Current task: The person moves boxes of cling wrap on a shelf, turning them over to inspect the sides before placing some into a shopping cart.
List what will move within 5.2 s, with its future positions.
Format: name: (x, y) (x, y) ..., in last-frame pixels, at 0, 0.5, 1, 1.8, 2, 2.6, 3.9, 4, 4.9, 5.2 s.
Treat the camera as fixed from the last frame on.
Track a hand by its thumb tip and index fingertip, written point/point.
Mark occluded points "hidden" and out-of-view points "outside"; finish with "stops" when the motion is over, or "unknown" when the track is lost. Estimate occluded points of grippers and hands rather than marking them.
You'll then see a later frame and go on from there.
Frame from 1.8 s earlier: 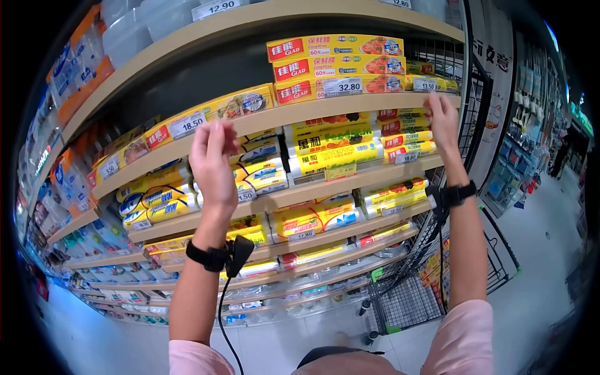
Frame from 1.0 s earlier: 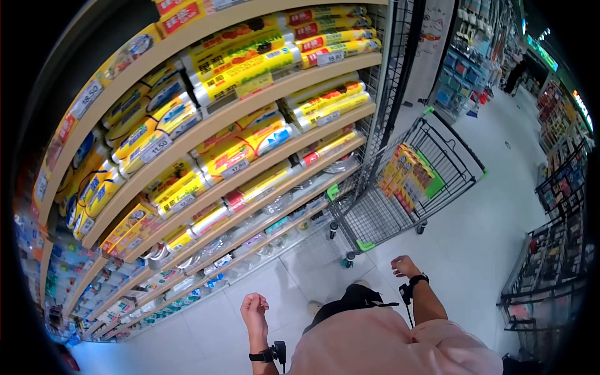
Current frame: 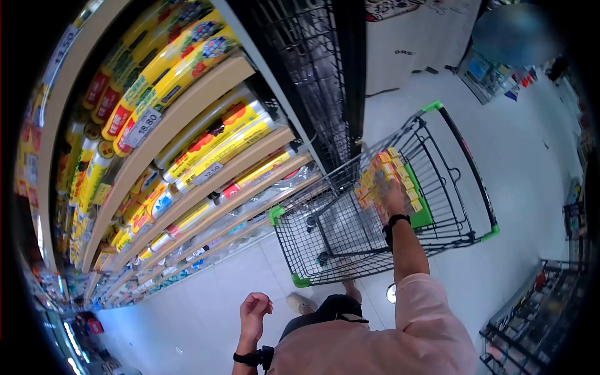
yellow Glad cling wrap box: hidden (360, 200) (214, 297) (118, 329) (95, 314) (74, 289) (62, 279) (63, 288) (73, 300) (74, 302)
left hand: (265, 298)/(266, 300) (267, 299)/(268, 297) (238, 308)/(215, 291) (115, 338)/(118, 330) (100, 333)/(99, 322) (80, 311)/(78, 303) (90, 300)/(84, 287) (88, 301)/(79, 289) (79, 308)/(76, 297) (80, 316)/(74, 303)
right hand: (386, 195)/(393, 179) (365, 206)/(372, 190) (208, 311)/(198, 290) (123, 323)/(112, 307) (91, 301)/(84, 288) (72, 274)/(63, 253) (80, 301)/(71, 287) (77, 304)/(70, 292) (72, 301)/(60, 290) (74, 295)/(62, 287)

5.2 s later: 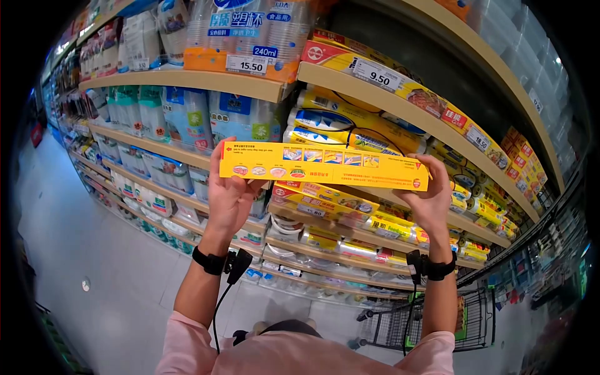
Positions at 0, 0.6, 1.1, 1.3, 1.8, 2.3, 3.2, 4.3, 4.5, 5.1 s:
yellow Glad cling wrap box: (324, 165) (332, 154) (360, 159) (380, 181) (478, 188) (515, 151) (470, 100) (453, 115) (456, 114) hidden
left hand: (233, 177)/(231, 137) (223, 136)/(242, 120) (266, 144)/(264, 115) (300, 177)/(289, 134) (436, 196)/(423, 145) (478, 107)/(470, 92) (471, 117)/(463, 112) (466, 115)/(455, 110) (467, 116)/(453, 109) (393, 80)/(388, 64)
right hand: (395, 192)/(415, 156) (421, 177)/(428, 149) (442, 178)/(440, 161) (439, 206)/(446, 175) (493, 209)/(502, 179) (523, 164)/(530, 152) (495, 118)/(496, 102) (479, 128)/(469, 114) (482, 126)/(468, 116) (419, 76)/(415, 56)

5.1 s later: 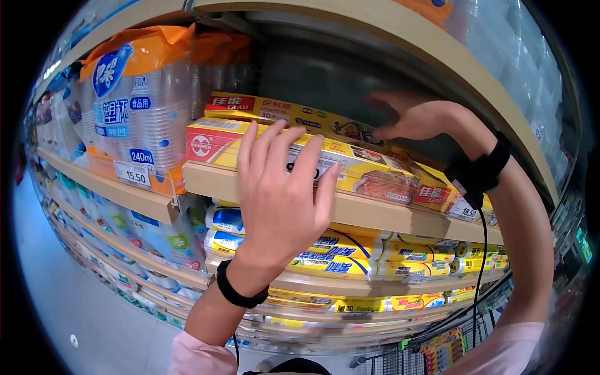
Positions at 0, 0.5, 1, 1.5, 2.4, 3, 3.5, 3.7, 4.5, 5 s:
yellow Glad cling wrap box: (298, 118) (283, 112) (313, 90) (458, 198) (483, 311) (457, 326) (450, 337) (452, 338) (452, 348) (435, 331)
left hand: (327, 170)/(317, 141) (318, 170)/(315, 145) (285, 162)/(287, 126) (364, 214)/(317, 139) (452, 357)/(438, 328) (406, 355)/(431, 364) (414, 358)/(434, 366) (413, 359)/(438, 357) (453, 368)/(469, 365) (397, 348)/(387, 341)
right hand: (376, 136)/(370, 101) (335, 136)/(320, 110) (380, 114)/(376, 84) (477, 204)/(497, 176) (491, 299)/(501, 273) (470, 314)/(481, 291) (460, 325)/(473, 303) (465, 325)/(473, 305) (454, 324)/(453, 310) (456, 333)/(460, 310)

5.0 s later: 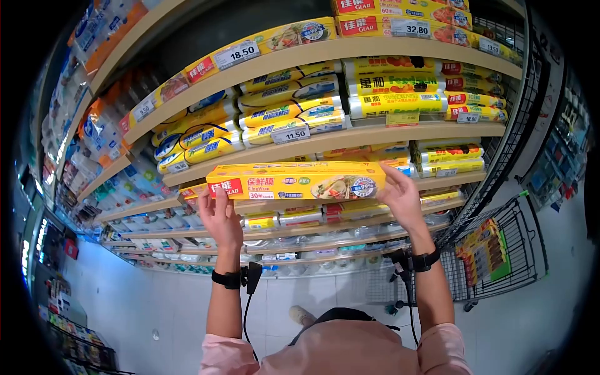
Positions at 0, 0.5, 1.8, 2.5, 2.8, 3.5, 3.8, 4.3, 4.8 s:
yellow Glad cling wrap box: (296, 182) (306, 182) (289, 138) (226, 24) (243, 25) (263, 25) (262, 26) (263, 26) (247, 27)
left hand: (217, 190)/(215, 186) (244, 210)/(253, 203) (209, 165)/(202, 154) (171, 57)/(166, 47) (183, 47)/(183, 41) (194, 49)/(198, 37) stops
right hand: (373, 194)/(378, 161) (353, 188)/(365, 149) (372, 112)/(371, 92) outside (279, 6)/outside (298, 10)/outside (296, 12)/(290, 0) (288, 13)/(287, 0) outside

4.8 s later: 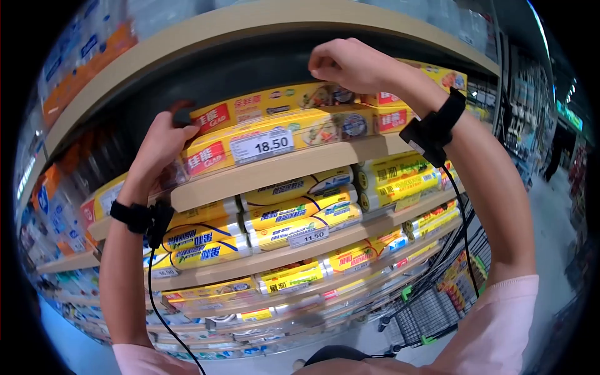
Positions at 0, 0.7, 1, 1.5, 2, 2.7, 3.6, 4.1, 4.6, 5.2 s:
yellow Glad cling wrap box: (270, 103) (291, 99) stops
yellow Glad cling wrap box: hidden hidden hidden hidden hidden (467, 274) (466, 272) (482, 262) (487, 248) (494, 262)
left hand: (195, 126)/(195, 107) (271, 283)/(282, 290) (371, 357)/(371, 357) outside outside (476, 313)/(474, 315) (471, 302)/(468, 302) (468, 270)/(456, 266) (478, 259)/(465, 250) (515, 272)/(517, 253)
right hand: (316, 72)/(316, 67) (443, 278)/(442, 281) (435, 332)/(435, 328) (430, 369)/(429, 367) (455, 359)/(453, 357) (470, 284)/(473, 278) (473, 267)/(476, 264) (497, 252)/(492, 248) (501, 242)/(495, 236) (487, 244)/(478, 243)

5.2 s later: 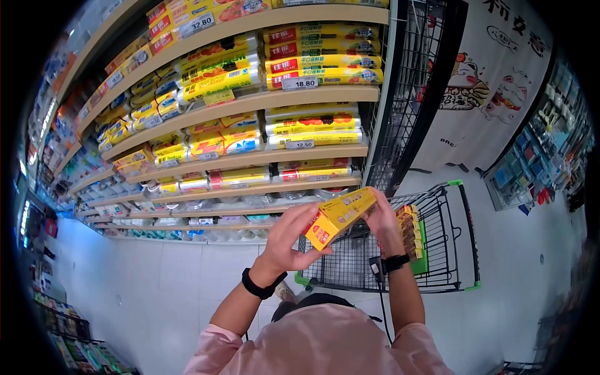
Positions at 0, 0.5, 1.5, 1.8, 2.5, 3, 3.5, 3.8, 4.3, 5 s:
yellow Glad cling wrap box: (340, 216) (315, 206) (293, 208) (274, 213) (167, 249) (128, 225) (119, 185) (116, 167) (96, 146) (95, 66)
left hand: (328, 248)/(315, 209) (258, 221)/(244, 199) (224, 217)/(232, 210) (213, 224)/(229, 227) (178, 266)/(189, 266) (113, 246)/(118, 236) (99, 209)/(103, 202) (96, 188)/(99, 181) (82, 164)/(88, 151) (79, 91)/(82, 83)
right hand: (380, 194)/(369, 187) (377, 204)/(377, 184) (353, 201)/(351, 186) (320, 208)/(324, 185) (141, 256)/(140, 227) (139, 202)/(145, 189) (143, 171)/(146, 150) (142, 157)/(142, 137) (116, 138)/(111, 121) (117, 46)/(117, 32)

